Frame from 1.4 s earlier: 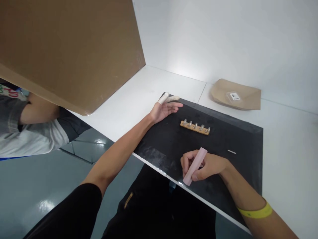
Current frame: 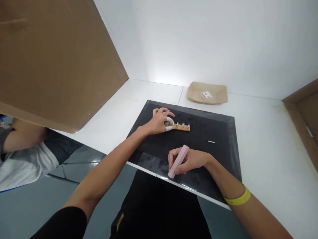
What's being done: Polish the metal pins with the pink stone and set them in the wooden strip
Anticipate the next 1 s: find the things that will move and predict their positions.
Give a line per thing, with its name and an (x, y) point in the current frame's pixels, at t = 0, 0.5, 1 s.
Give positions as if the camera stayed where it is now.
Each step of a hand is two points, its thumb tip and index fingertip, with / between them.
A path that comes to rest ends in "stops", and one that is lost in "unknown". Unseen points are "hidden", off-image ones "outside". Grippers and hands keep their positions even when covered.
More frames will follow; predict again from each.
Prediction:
small metal pin: (173, 125) (163, 140) (163, 144)
left hand: (172, 127)/(172, 127) (161, 138)/(161, 139) (159, 145)/(162, 144)

